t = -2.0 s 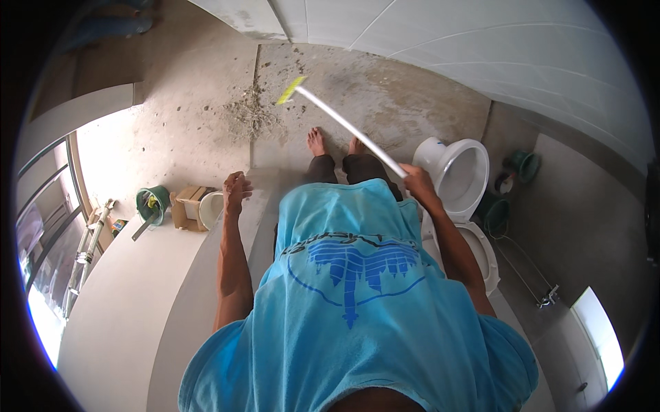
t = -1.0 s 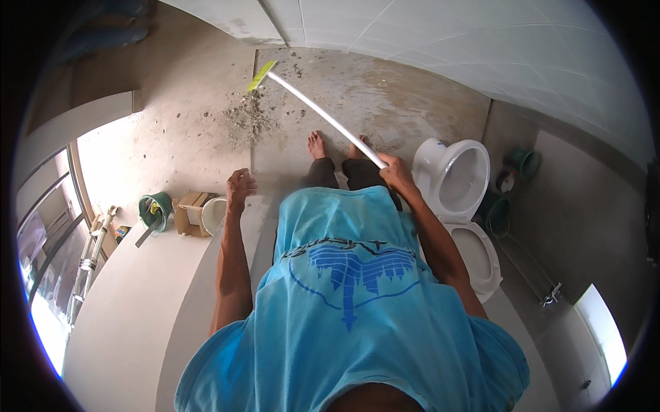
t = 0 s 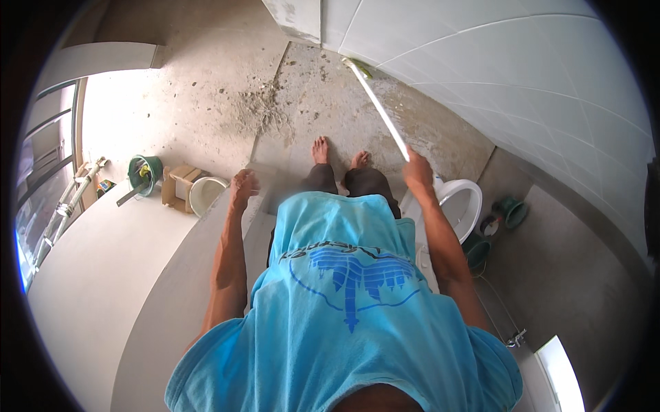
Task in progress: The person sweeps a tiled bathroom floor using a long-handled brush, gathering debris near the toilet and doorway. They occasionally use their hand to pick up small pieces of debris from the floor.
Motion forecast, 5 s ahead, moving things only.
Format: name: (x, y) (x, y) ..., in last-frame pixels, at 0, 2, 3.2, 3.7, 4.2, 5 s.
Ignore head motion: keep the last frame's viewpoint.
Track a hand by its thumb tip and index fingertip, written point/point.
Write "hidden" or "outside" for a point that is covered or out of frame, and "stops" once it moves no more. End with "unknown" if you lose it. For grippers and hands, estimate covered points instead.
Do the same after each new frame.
long white-handled brush with yellow-green head: (381, 109) (320, 84) (325, 83) (285, 109) (307, 90) (301, 103)
left hand: (253, 172)/(255, 171) (255, 186)/(257, 183) (256, 190)/(258, 188) (256, 191)/(259, 188) (259, 195)/(262, 193) (259, 197)/(261, 193)
right hand: (411, 163)/(407, 146) (381, 126)/(372, 111) (383, 124)/(374, 109) (344, 144)/(335, 130) (348, 129)/(342, 114) (362, 149)/(353, 134)

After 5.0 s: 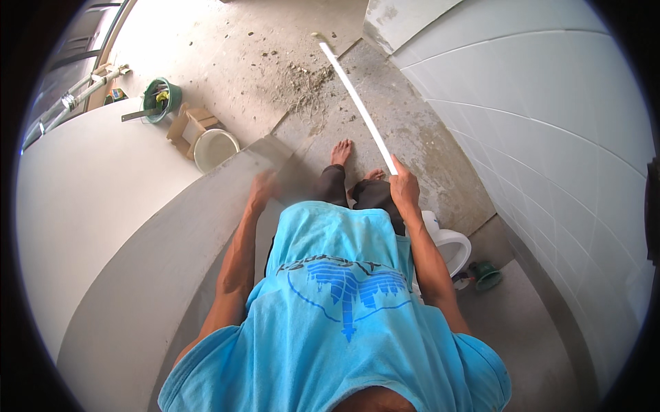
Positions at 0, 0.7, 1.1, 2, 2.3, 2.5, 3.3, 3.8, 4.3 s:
long white-handled brush with yellow-green head: (360, 105) (374, 115) (333, 101) (388, 124) (404, 121) (370, 89) (372, 83) (367, 82) (383, 123)
left hand: (275, 175)/(278, 171) (277, 176)/(279, 173) (279, 175)/(281, 172) (281, 173)/(282, 170) (285, 178)/(287, 176) (281, 176)/(282, 172) (280, 184)/(281, 181) (280, 189)/(281, 186) (284, 183)/(286, 180)
right hand: (395, 175)/(393, 157) (394, 182)/(394, 165) (386, 172)/(382, 155) (418, 199)/(417, 182) (428, 186)/(427, 170) (407, 149)/(404, 136) (407, 152)/(405, 135) (401, 142)/(400, 128) (417, 202)/(415, 188)

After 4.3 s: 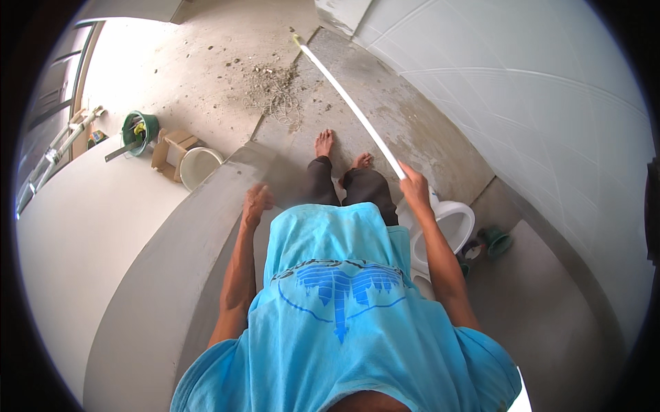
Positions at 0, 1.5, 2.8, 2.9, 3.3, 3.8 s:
long white-handled brush with yellow-green head: (353, 106) (322, 107) (288, 99) (282, 87) (282, 145) (281, 140)
left hand: (267, 187)/(269, 184) (270, 181)/(272, 176) (333, 235)/(333, 230) (337, 235)/(337, 231) (327, 240)/(326, 235) (336, 244)/(338, 239)
right hand: (405, 180)/(401, 165) (368, 149)/(358, 138) (370, 95)/(345, 86) (372, 96)/(345, 84) (334, 134)/(320, 135) (338, 131)/(321, 129)

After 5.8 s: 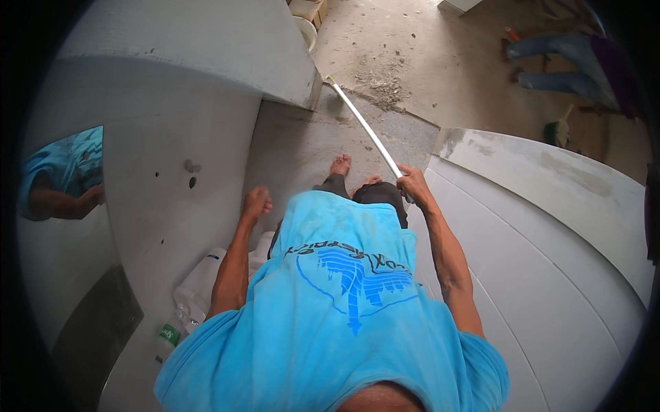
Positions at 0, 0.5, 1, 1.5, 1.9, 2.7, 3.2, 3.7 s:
long white-handled brush with yellow-green head: (367, 127) (361, 116) (363, 111) (386, 129) (411, 119) (371, 131) (406, 125) (408, 138)
left hand: (266, 191)/(268, 189) (258, 202)/(261, 200) (256, 208)/(258, 206) (259, 204)/(262, 203) (262, 200)/(263, 198) (262, 205)/(264, 203) (264, 195)/(266, 193) (263, 196)/(265, 194)
right hand: (404, 181)/(398, 162) (393, 163)/(386, 146) (391, 153)/(385, 137) (415, 183)/(408, 165) (427, 185)/(426, 163) (396, 188)/(390, 168) (431, 195)/(427, 171) (437, 192)/(434, 172)

